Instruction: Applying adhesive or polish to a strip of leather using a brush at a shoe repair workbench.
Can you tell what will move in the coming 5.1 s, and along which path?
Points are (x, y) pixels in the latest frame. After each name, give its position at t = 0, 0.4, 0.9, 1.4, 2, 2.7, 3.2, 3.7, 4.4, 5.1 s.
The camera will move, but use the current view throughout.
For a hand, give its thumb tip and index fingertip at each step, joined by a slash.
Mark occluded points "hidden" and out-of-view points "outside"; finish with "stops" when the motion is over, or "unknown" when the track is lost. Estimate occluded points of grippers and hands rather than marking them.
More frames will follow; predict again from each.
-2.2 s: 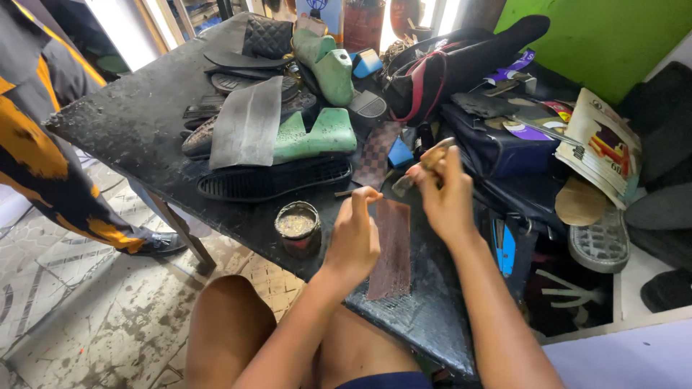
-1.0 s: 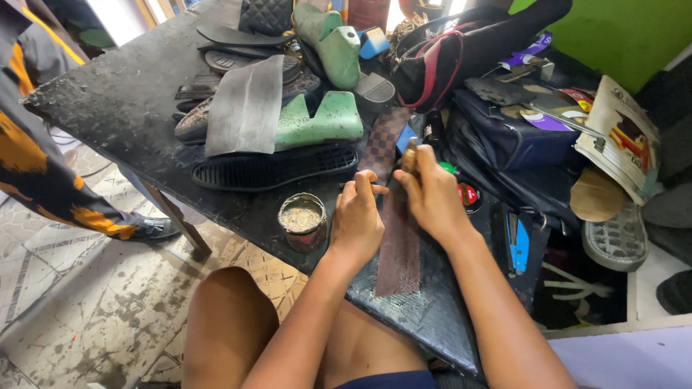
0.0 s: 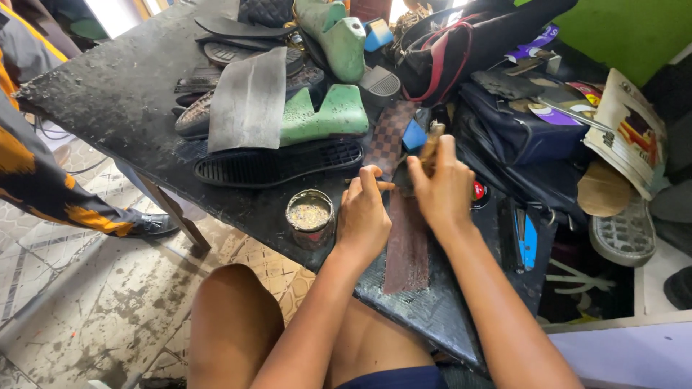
wooden-handled glue brush: (428, 149) (465, 157) (440, 162) (439, 164) (445, 167) (447, 176) (452, 180) (445, 173) (439, 174) (443, 196)
right hand: (410, 157)/(434, 151) (450, 156)/(469, 157) (427, 170)/(446, 161) (429, 169)/(446, 161) (431, 174)/(442, 162) (433, 185)/(445, 173) (436, 176)/(460, 172) (423, 187)/(442, 175) (420, 185)/(438, 173) (426, 196)/(447, 188)

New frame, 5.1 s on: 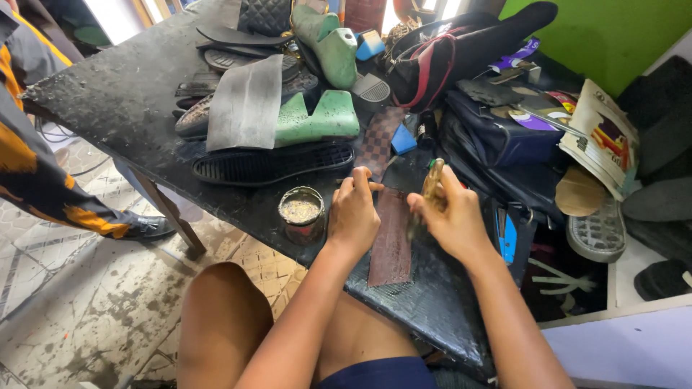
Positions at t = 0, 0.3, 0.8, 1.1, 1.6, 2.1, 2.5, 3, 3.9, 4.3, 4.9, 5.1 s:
wooden-handled glue brush: (429, 192) (441, 164) (474, 172) (439, 179) (444, 184) (450, 213) (423, 235) (401, 162) (424, 218) (444, 222) (436, 216) (423, 235)
right hand: (413, 192)/(433, 184) (421, 167)/(441, 161) (457, 169)/(466, 165) (414, 182)/(434, 177) (424, 182)/(443, 178) (421, 218)/(439, 211) (405, 238)/(426, 231) (394, 172)/(397, 162) (407, 224)/(429, 216) (420, 230)/(433, 225) (416, 225)/(431, 215) (405, 241)/(420, 234)

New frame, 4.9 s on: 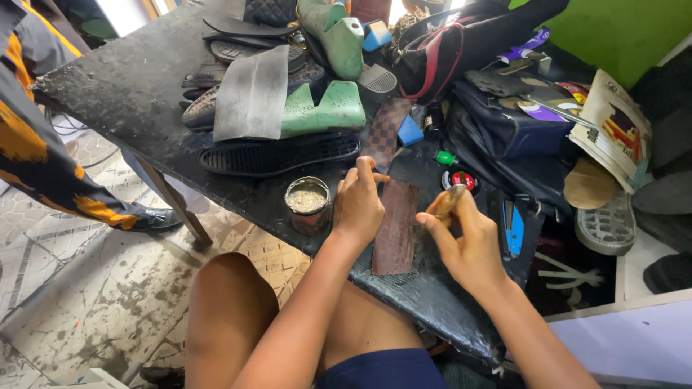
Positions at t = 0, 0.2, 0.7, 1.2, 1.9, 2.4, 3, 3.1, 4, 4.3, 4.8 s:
wooden-handled glue brush: (444, 207) (431, 226) (429, 188) (463, 182) (442, 148) (429, 148) (430, 146) (434, 144) (423, 158) (441, 160) (412, 196)
dark reddish-brown leather strip: (395, 228) (394, 227) (394, 227) (394, 227) (396, 226) (398, 226) (396, 225) (395, 226) (384, 226) stops
left hand: (369, 189)/(371, 166) (368, 189)/(372, 166) (368, 188)/(371, 166) (367, 186)/(368, 165) (368, 183)/(369, 161) (366, 183)/(367, 160) (366, 186)/(367, 161) (366, 185)/(367, 162) (367, 185)/(367, 162) (367, 186)/(368, 166) (390, 187)/(366, 165)
right hand: (424, 216)/(439, 206) (412, 232)/(428, 225) (419, 196)/(425, 186) (448, 185)/(450, 179) (429, 153)/(435, 148) (416, 152)/(434, 151) (414, 149)/(434, 144) (414, 145)/(438, 144) (403, 159)/(430, 158) (407, 162)/(431, 173) (388, 210)/(405, 213)

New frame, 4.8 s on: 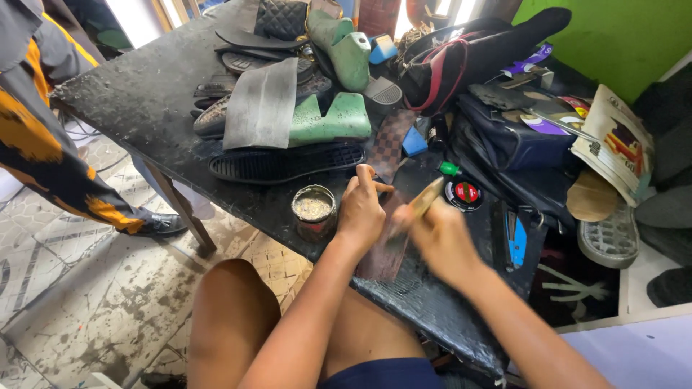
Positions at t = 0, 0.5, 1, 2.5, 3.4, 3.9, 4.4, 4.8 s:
wooden-handled glue brush: (417, 206) (408, 195) (401, 209) (477, 183) (474, 185) (474, 185) (468, 190) (466, 184)
dark reddish-brown leather strip: (386, 238) (382, 238) (381, 240) (386, 236) (356, 275) (113, 191) (150, 154) (155, 158)
left hand: (396, 197)/(372, 175) (385, 193)/(369, 173) (384, 198)/(369, 174) (346, 264)/(345, 263) (319, 267)/(325, 266) (63, 188)/(64, 188) (128, 175)/(129, 179) (160, 196)/(146, 197)
right hand: (394, 220)/(411, 223) (392, 207)/(401, 210) (389, 216)/(394, 219) (496, 166)/(477, 181) (494, 167)/(474, 183) (492, 167)/(472, 183) (481, 172)/(466, 188) (481, 167)/(464, 184)

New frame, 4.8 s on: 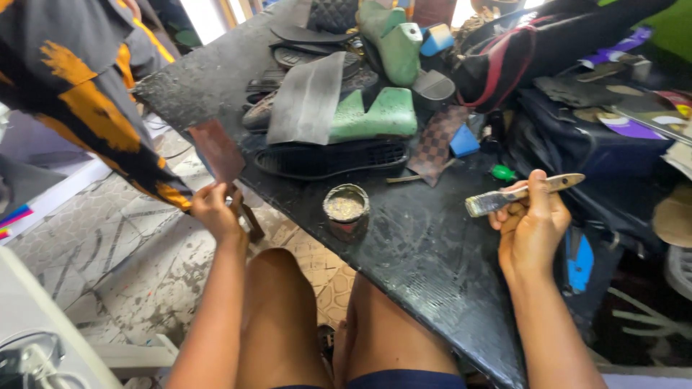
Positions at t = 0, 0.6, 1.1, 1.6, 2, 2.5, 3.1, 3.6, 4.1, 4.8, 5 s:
wooden-handled glue brush: (523, 191) (553, 187) (584, 180) (591, 184) (577, 185) (522, 192) (470, 186) (535, 177) (440, 142) (359, 182) (359, 182)
checkered leather strip with tan back: (436, 144) (436, 144) (456, 129) (462, 144) (437, 254) (436, 259) (433, 262) (423, 254) stops
round crusty tin lid: (346, 203) (346, 203) (346, 203) (346, 203) (346, 203) (346, 203) (346, 203) (346, 203) (346, 203) (343, 178) (343, 178)
left hand: (220, 186)/(209, 186) (336, 131)/(346, 96) (459, 186)/(448, 139) (441, 156)/(444, 145) (399, 279)/(384, 254) (397, 272)/(394, 251) (399, 279)/(393, 255) (366, 258)/(351, 256) (346, 216)/(336, 196) (329, 172)/(330, 177) (329, 172)/(330, 177)
right hand: (542, 174)/(520, 191) (551, 178)/(548, 176) (589, 174)/(580, 173) (603, 175)/(589, 178) (591, 174)/(574, 178) (526, 177)/(518, 188) (457, 184)/(462, 187) (538, 166)/(535, 171) (450, 133)/(455, 130) (350, 189)/(360, 185) (349, 190)/(358, 184)

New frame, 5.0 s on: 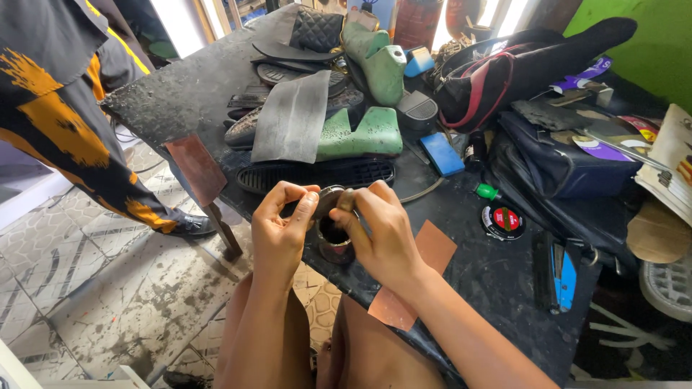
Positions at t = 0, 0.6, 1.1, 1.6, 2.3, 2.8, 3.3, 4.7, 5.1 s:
wooden-handled glue brush: (345, 205) (370, 179) (398, 123) (627, 42) (444, 248) (416, 280) (461, 235) (483, 141) (445, 179)
checkered leather strip with tan back: (415, 274) (415, 274) (415, 274) (415, 274) (421, 286) (428, 270) (420, 283) (423, 290) (423, 290)
round crusty tin lid: (328, 200) (326, 200) (334, 206) (347, 236) stops
left hand: (313, 194)/(314, 199) (309, 190)/(311, 202) (318, 200)/(316, 208) (326, 258)/(313, 234) (392, 331)/(396, 323) (394, 331)/(394, 324) (391, 330)/(393, 322) (347, 259)/(332, 239) (336, 241)/(332, 235)
right hand: (335, 214)/(344, 208) (360, 160)/(373, 164) (428, 110)/(425, 126) (690, 45)/(671, 68) (443, 253)/(455, 228) (409, 293)/(415, 287) (448, 240)/(452, 236) (471, 137)/(481, 130) (447, 173)/(471, 168)

